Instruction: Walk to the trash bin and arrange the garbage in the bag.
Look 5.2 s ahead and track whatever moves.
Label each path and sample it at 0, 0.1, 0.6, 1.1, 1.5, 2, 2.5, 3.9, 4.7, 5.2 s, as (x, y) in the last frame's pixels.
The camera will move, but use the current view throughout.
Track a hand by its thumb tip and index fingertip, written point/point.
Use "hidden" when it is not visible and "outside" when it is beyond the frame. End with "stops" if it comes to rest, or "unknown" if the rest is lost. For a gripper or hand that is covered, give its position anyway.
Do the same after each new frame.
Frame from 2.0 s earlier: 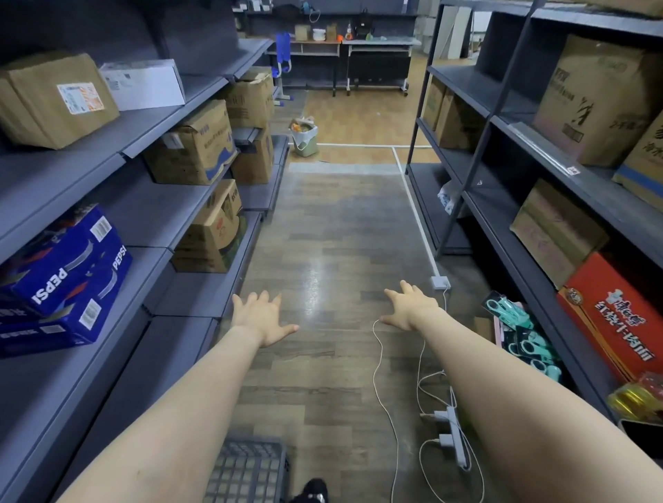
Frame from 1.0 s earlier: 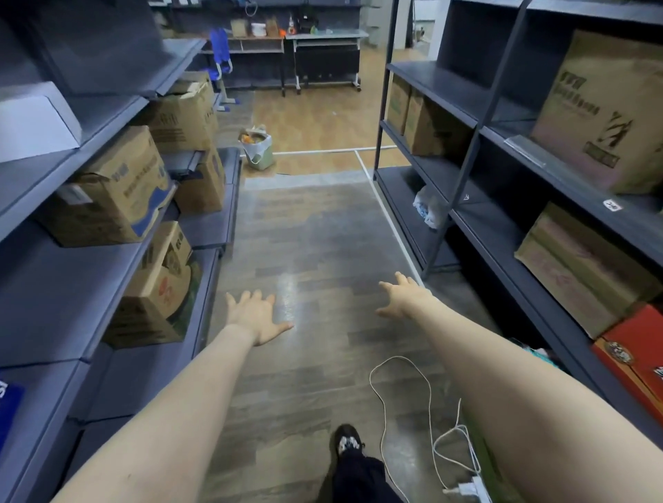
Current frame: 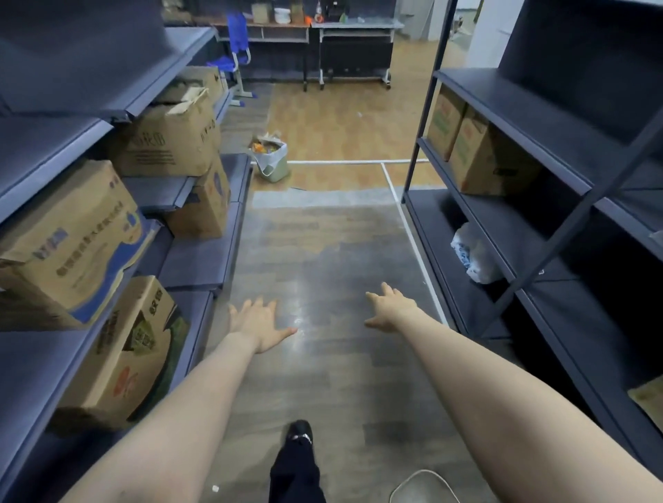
left hand: (297, 325)/(274, 295) (295, 293)/(275, 268) (281, 204)/(265, 194) (299, 138)/(285, 132) (294, 124)/(282, 122) (278, 100)/(267, 99) (275, 91)/(266, 91) (268, 86)/(257, 90) (278, 121)/(268, 124) (275, 136)/(265, 136)
right hand: (365, 322)/(369, 292) (355, 290)/(362, 263) (326, 208)/(336, 191) (333, 147)/(340, 141) (327, 131)/(332, 126) (307, 101)/(309, 97) (301, 89)/(302, 86) (273, 80)/(266, 81) (279, 111)/(271, 112) (270, 132)/(262, 132)

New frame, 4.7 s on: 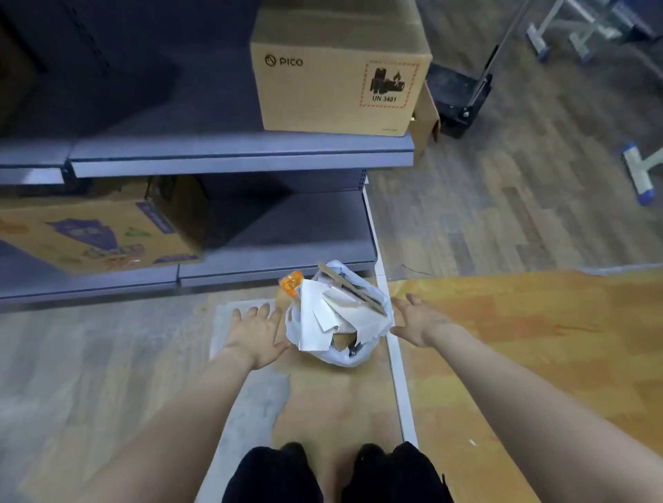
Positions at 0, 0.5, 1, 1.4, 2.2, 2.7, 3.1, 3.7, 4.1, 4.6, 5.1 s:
white plastic garbage bag: (342, 324) (342, 324) (342, 324) (342, 324) (342, 324) (342, 324) (342, 324) (342, 324) (339, 327) (335, 330) (336, 341)
plastic bottle with orange label: (292, 284) (292, 284) (292, 284) (292, 284) (292, 284) (292, 284) (292, 284) (292, 284) (292, 284) (292, 284) (290, 299)
brown cardboard sheet: (352, 288) (352, 288) (352, 288) (352, 288) (352, 288) (352, 288) (352, 288) (352, 288) (352, 288) (332, 288) (331, 295)
left hand: (290, 338)/(279, 302) (319, 324)/(317, 294) (296, 337)/(293, 292) (284, 355)/(278, 312) (293, 326)/(294, 325) (287, 328)/(286, 317) (282, 328)/(282, 318) (279, 325)/(279, 314) (280, 326)/(286, 317) (281, 325)/(286, 320) (302, 338)/(294, 312)
right hand: (389, 326)/(390, 294) (353, 304)/(357, 279) (365, 304)/(367, 284) (394, 314)/(396, 295) (393, 322)/(395, 306) (387, 324)/(389, 312) (385, 323)/(380, 322) (396, 330)/(391, 316) (384, 292)/(384, 292) (333, 317)/(333, 294) (332, 320)/(330, 297)

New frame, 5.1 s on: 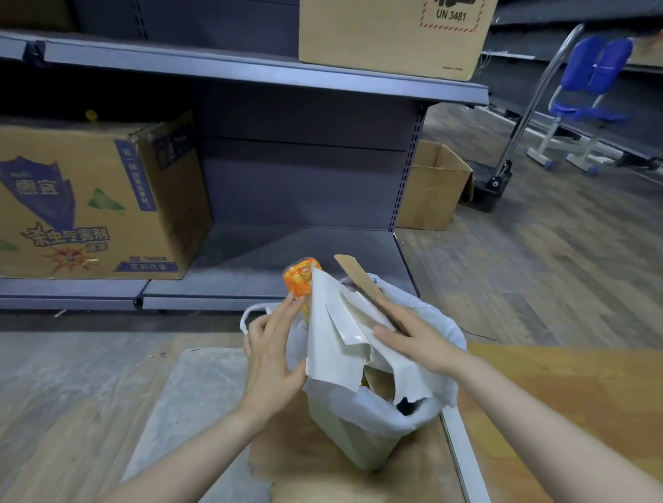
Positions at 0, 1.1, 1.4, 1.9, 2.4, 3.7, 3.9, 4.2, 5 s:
torn white paper carton: (347, 334) (341, 314) (362, 288) (364, 288) (351, 306) (353, 334) stops
plastic bottle with orange label: (301, 280) (298, 278) (328, 316) (332, 307) (325, 310) (316, 293) stops
brown cardboard sheet: (369, 290) (393, 300) (380, 280) (387, 290) (396, 301) stops
left hand: (315, 346)/(306, 298) (314, 313)/(315, 276) (329, 308)/(280, 290) (349, 322)/(314, 262) (341, 311)/(302, 278) (265, 311)/(239, 290) (280, 331)/(265, 346) (267, 309)/(283, 315) (279, 256)/(284, 263)
right hand: (370, 329)/(366, 296) (340, 356)/(336, 303) (380, 327)/(378, 329) (377, 326)/(383, 327) (368, 353)/(351, 320) (453, 334)/(447, 347) (458, 339)/(450, 355) (466, 343)/(452, 354) (455, 354)/(446, 350)

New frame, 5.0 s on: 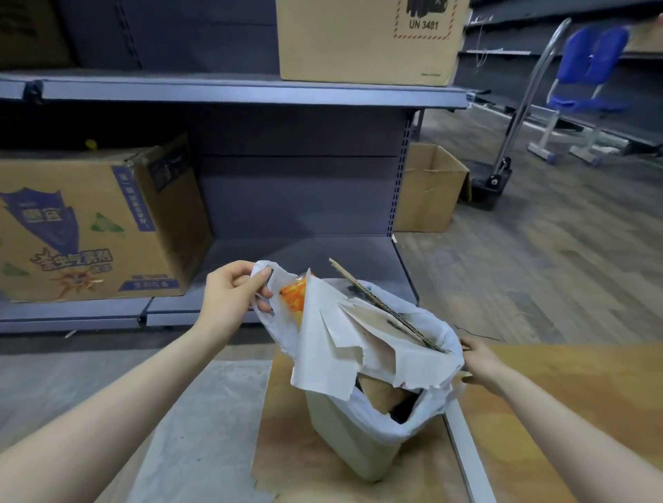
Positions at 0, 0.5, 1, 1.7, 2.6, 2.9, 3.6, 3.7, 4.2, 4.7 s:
white plastic garbage bag: (368, 375) (376, 374) (382, 370) (385, 364) (404, 342) (402, 337) (388, 357) (392, 353) (382, 396) (370, 411)
pale green trash bin: (360, 438) (360, 438) (360, 438) (360, 438) (360, 438) (360, 438) (360, 438) (354, 444) (342, 477) (333, 489)
torn white paper carton: (347, 340) (347, 340) (347, 340) (347, 340) (347, 346) (341, 327) (363, 277) (358, 277) (304, 303) (287, 315)
brown cardboard sheet: (383, 306) (383, 306) (383, 306) (383, 306) (383, 306) (383, 306) (375, 271) (374, 266) (343, 282) (343, 282)
left hand: (266, 268)/(271, 275) (281, 253)/(287, 263) (304, 237)/(297, 266) (264, 228)/(271, 251) (283, 221)/(286, 239) (298, 307)/(287, 291) (338, 376)/(333, 395) (342, 354)/(336, 369) (286, 373)/(285, 386) (302, 433)/(290, 445)
right hand: (452, 357)/(443, 353) (470, 347)/(464, 351) (466, 320)/(470, 322) (452, 298)/(466, 304) (319, 487)/(288, 400) (361, 375)/(347, 325) (381, 314)/(380, 294) (374, 317)/(371, 295) (304, 358)/(327, 311) (299, 369)/(314, 325)

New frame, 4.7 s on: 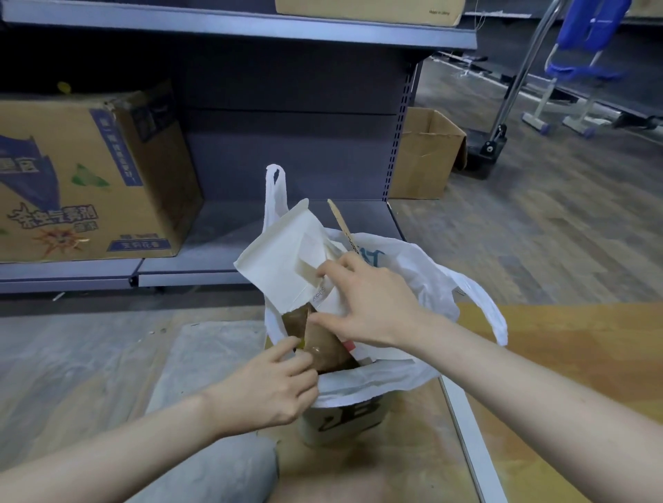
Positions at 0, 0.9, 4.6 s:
white plastic garbage bag: (378, 347) (386, 307) (357, 294)
torn white paper carton: (290, 261) (298, 274) (298, 274)
left hand: (309, 372)/(296, 386) (324, 348)/(318, 350) (283, 358)/(280, 364)
right hand: (305, 312)/(318, 272) (438, 347)/(417, 347) (298, 217)/(241, 207)

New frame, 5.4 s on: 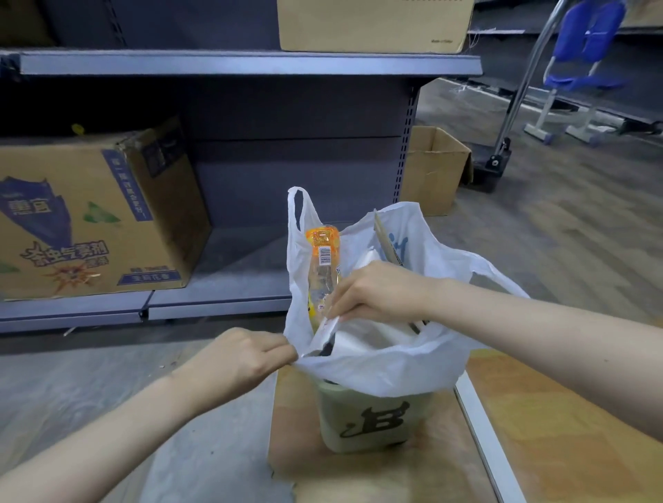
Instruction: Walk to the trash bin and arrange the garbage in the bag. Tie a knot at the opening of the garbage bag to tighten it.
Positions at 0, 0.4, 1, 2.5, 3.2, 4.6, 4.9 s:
white plastic garbage bag: (383, 327) (387, 325) (388, 328) (393, 289) (314, 315) (262, 346) (269, 344)
pale green trash bin: (371, 415) (371, 415) (371, 415) (366, 410) (313, 456) (260, 436) (272, 440)
torn white paper carton: (352, 322) (344, 325) (355, 311) (355, 311) (280, 290) (282, 339) (292, 336)
plastic bottle with orange label: (323, 270) (323, 270) (323, 270) (323, 270) (261, 242) (216, 273) (222, 276)
brown cardboard sheet: (392, 254) (392, 254) (392, 254) (392, 254) (297, 220) (250, 272) (257, 274)
left hand: (258, 364)/(276, 362) (281, 369)/(296, 366) (279, 315)/(293, 284) (297, 119)/(290, 144) (188, 178)/(182, 191) (211, 384)/(228, 367) (233, 417)/(250, 395)
right hand: (339, 315)/(327, 317) (340, 338)/(325, 338) (430, 276)/(437, 226) (479, 99)/(490, 121) (347, 102)/(357, 111) (236, 220)/(269, 245) (241, 216)/(279, 242)

